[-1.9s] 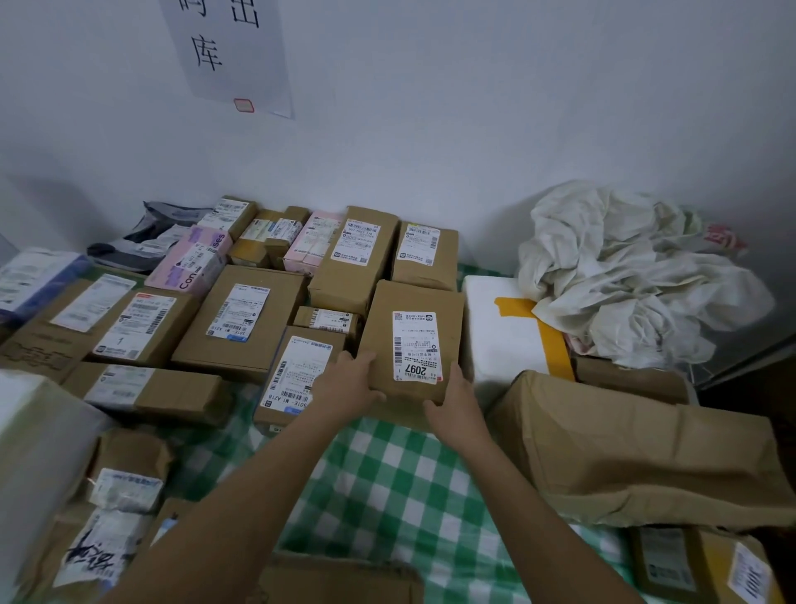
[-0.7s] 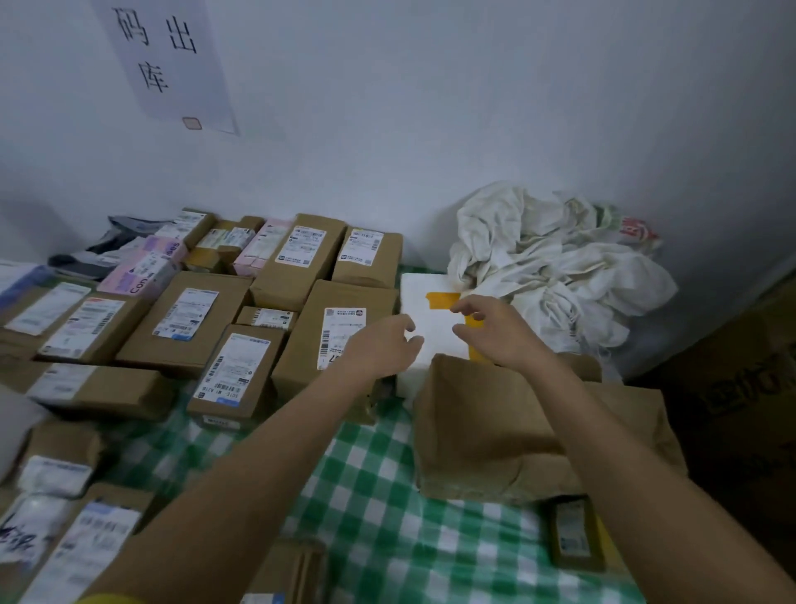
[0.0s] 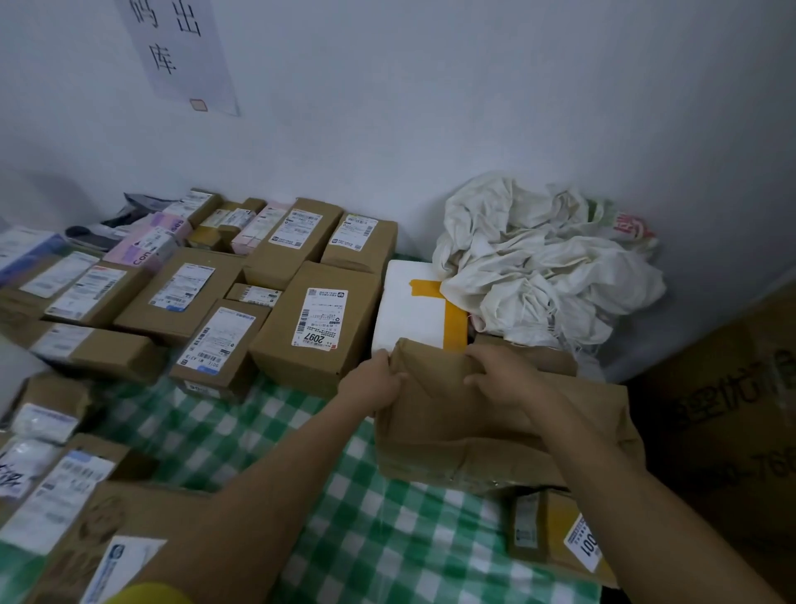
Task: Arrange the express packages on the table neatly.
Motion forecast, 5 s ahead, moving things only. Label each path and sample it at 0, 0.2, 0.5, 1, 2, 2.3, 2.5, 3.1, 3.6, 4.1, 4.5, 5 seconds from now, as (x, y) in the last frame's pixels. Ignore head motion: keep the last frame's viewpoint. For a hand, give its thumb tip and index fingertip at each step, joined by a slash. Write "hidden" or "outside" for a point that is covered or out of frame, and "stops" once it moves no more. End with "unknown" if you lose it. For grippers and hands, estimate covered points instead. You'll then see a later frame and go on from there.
large crumpled brown package: (504, 421) (496, 421) (481, 422) stops
wide cardboard box with printed cartoon logo: (122, 552) (122, 552) (122, 552) (122, 552) (145, 561) (203, 482) (229, 464) (251, 430) (260, 426) (254, 424) (258, 429) (258, 429)
left hand: (404, 372)/(390, 364) (392, 369)/(379, 366) (338, 374)/(341, 373) (154, 434)/(169, 418) (106, 497)/(118, 489) (161, 427)/(173, 425) (188, 427)/(198, 416) (212, 413)/(213, 371) (222, 411)/(216, 368) (219, 418)/(228, 387) (245, 479)/(260, 469) (375, 464)/(374, 471)
right hand: (464, 375)/(460, 351) (456, 369)/(451, 355) (392, 361)/(384, 354) (178, 466)/(179, 450) (183, 498)/(281, 456) (235, 433)/(303, 404) (258, 435)/(314, 401) (267, 420)/(301, 382) (213, 481)/(236, 395) (219, 472)/(234, 435) (279, 473)/(277, 465) (453, 514)/(447, 498)

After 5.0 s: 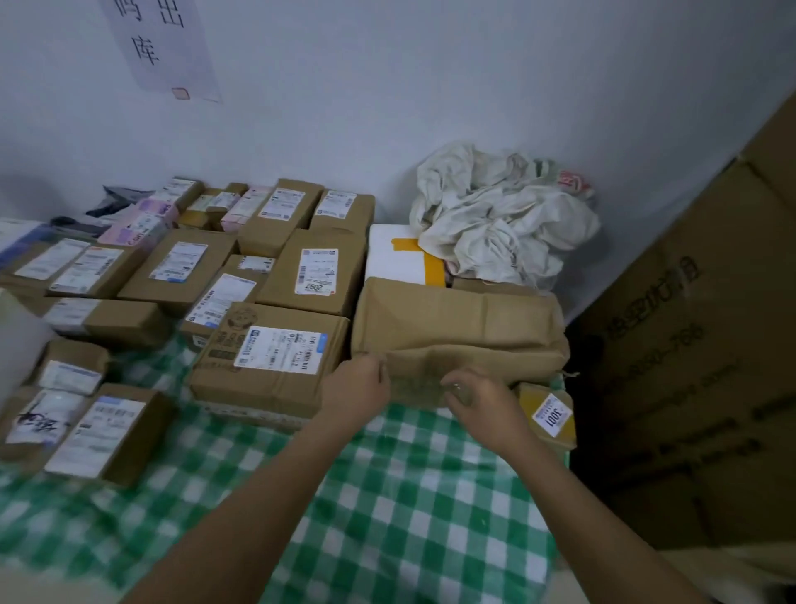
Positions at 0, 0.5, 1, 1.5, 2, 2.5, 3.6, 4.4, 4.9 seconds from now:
small cardboard box with yellowish tape: (546, 416) (524, 412) (497, 431) (425, 418) (296, 408) (146, 455) (113, 339) (131, 348) (103, 341)
left hand: (381, 362)/(379, 371) (426, 399)/(421, 409) (442, 410)/(437, 420) (392, 383)/(416, 406) (282, 410)/(274, 362) (122, 428)/(152, 413) (126, 338)/(131, 320) (158, 382)/(171, 320) (127, 360)/(146, 334)
right hand: (446, 391)/(440, 383) (499, 404)/(544, 379) (489, 421)/(507, 389) (444, 415)/(456, 386) (309, 448)/(339, 370) (158, 482)/(225, 417) (147, 369)/(182, 306) (183, 358)/(215, 317) (182, 358)/(208, 318)

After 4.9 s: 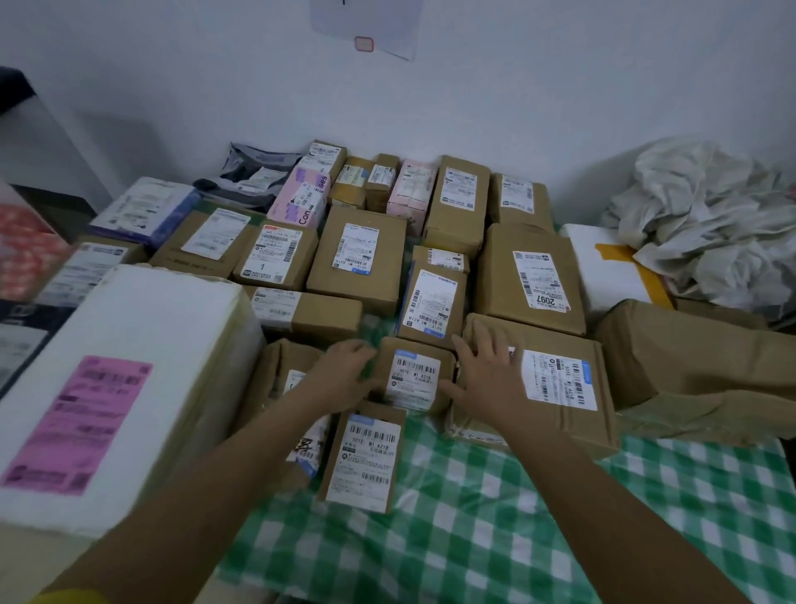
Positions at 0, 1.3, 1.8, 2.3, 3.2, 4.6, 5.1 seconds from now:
small cardboard box with yellowish tape: (413, 376) (413, 376) (413, 376) (413, 376) (413, 376) (391, 366) (367, 343)
small rectangular cardboard box with long label: (364, 458) (355, 433) (356, 368) (358, 366) (355, 431) (445, 355) (421, 365)
crushed brown parcel with handwritten label: (286, 411) (283, 421) (279, 425) (277, 423) (272, 396) (274, 447) (274, 447)
left hand: (378, 378)/(380, 345) (309, 394)/(296, 337) (338, 417)/(275, 336) (325, 408)/(279, 336) (309, 377)/(308, 342) (404, 393)/(392, 331) (387, 365)/(334, 318)
right hand: (437, 380)/(452, 333) (352, 486)/(332, 380) (350, 414)/(333, 316) (357, 411)/(336, 315) (365, 484)/(318, 389) (441, 406)/(426, 304) (419, 409)/(400, 310)

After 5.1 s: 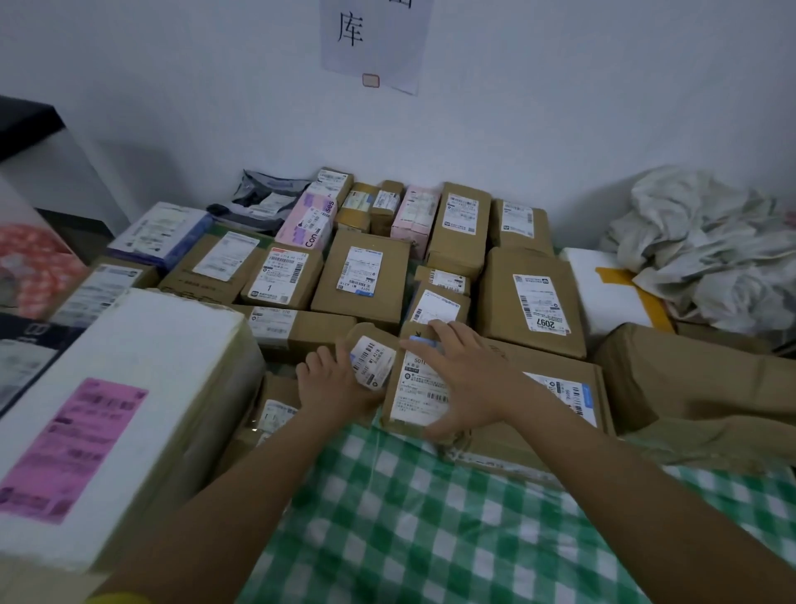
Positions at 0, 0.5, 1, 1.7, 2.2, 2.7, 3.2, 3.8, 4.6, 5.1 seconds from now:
small cardboard box with yellowish tape: (368, 364) (365, 365) (367, 364) (366, 397) (367, 407) (361, 406) (361, 404) (370, 394) (365, 404) (365, 404)
small rectangular cardboard box with long label: (422, 386) (420, 402) (426, 405) (420, 412) (425, 426) (428, 420) stops
crushed brown parcel with handwritten label: (265, 426) (265, 426) (265, 426) (265, 426) (265, 426) (268, 460) (275, 426) (283, 431) (291, 404) (291, 404)
left hand: (389, 386)/(337, 339) (392, 372)/(330, 334) (392, 369)/(340, 317) (380, 400)/(346, 366) (361, 438)/(350, 370) (315, 441)/(313, 388) (318, 384)/(318, 359) (316, 390)/(302, 351) (363, 342)/(363, 328) (527, 321)/(526, 303)
right hand: (418, 430)/(401, 332) (415, 448)/(402, 356) (420, 452)/(404, 358) (412, 450)/(398, 363) (378, 457)/(375, 376) (361, 447)/(353, 368) (358, 450)/(352, 366) (304, 436)/(319, 381) (393, 369)/(386, 353) (564, 359)/(551, 354)

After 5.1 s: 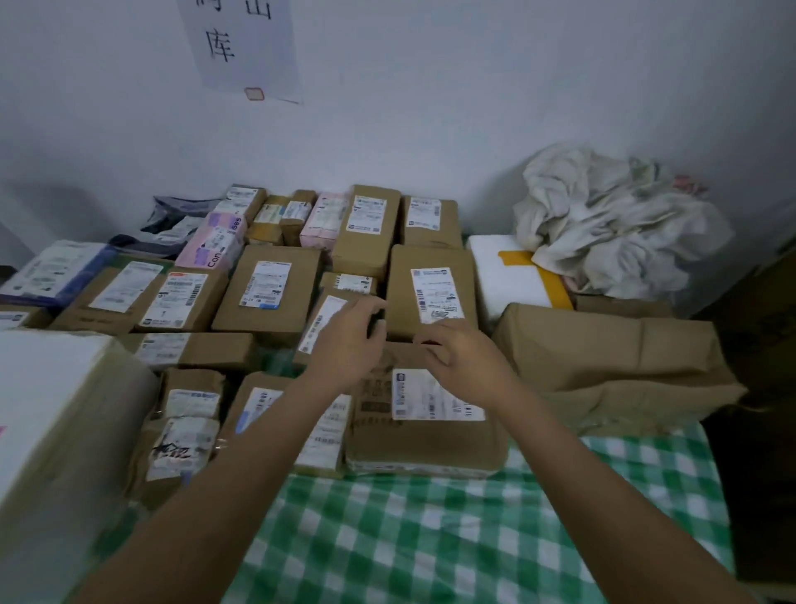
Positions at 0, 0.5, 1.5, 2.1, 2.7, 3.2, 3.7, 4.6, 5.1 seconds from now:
large crumpled brown package: (613, 369) (613, 369) (623, 372) (624, 338) stops
white foam box with yellow tape: (517, 276) (517, 276) (517, 276) (517, 276) (517, 276) (520, 280) (524, 275) (551, 217) (551, 162)
left hand: (383, 316)/(386, 298) (521, 311)/(516, 296) (545, 316)/(517, 294) (543, 265)/(513, 247) (548, 265)/(514, 245) (549, 277)/(513, 261) (518, 265)/(489, 259) (504, 148)/(507, 168) (451, 79)/(491, 101)
right hand: (424, 349)/(415, 345) (578, 337)/(563, 329) (601, 312)/(585, 298) (552, 265)/(528, 254) (568, 252)/(550, 239) (560, 268)/(554, 271) (543, 283)/(543, 278) (610, 155)/(588, 171) (623, 133)/(604, 106)

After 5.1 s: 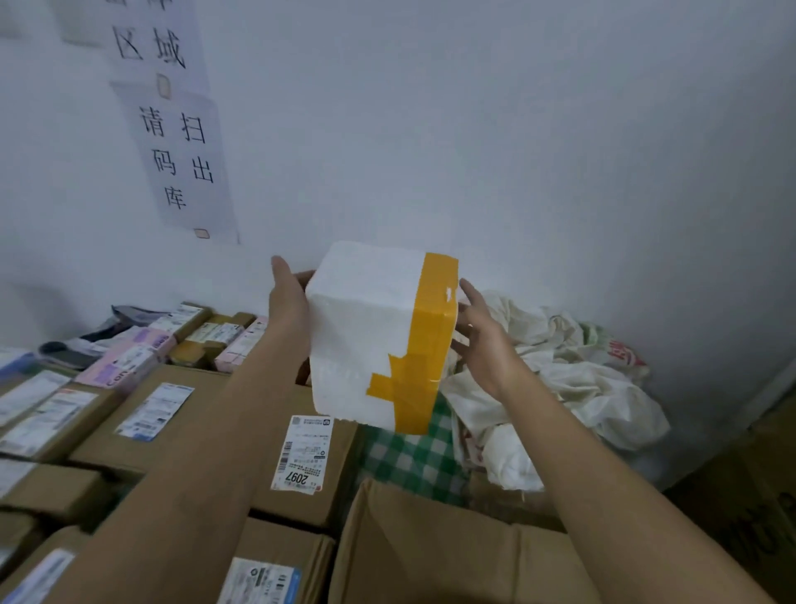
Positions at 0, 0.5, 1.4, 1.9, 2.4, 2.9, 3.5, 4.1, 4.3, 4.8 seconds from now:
large crumpled brown package: (454, 555) (454, 555) (454, 555) (454, 555) (454, 555) (454, 555) (454, 555) outside outside outside
white foam box with yellow tape: (382, 336) (385, 342) (404, 298) (412, 331) (411, 369) (404, 377) (404, 379) (414, 401) stops
left hand: (278, 255)/(325, 275) (298, 228)/(272, 233) (383, 271)/(361, 261) (393, 308)/(392, 301) (397, 345)/(401, 338) (402, 416)/(401, 362) (413, 423)/(413, 415) (446, 550)/(435, 501) (439, 599)/(410, 532) outside/(381, 596)
right hand: (448, 317)/(453, 283) (407, 267)/(429, 257) (447, 280)/(441, 256) (443, 290)/(437, 288) (439, 345)/(442, 337) (406, 416)/(406, 367) (431, 418)/(434, 419) (495, 572)/(492, 539) (496, 594)/(493, 546) outside

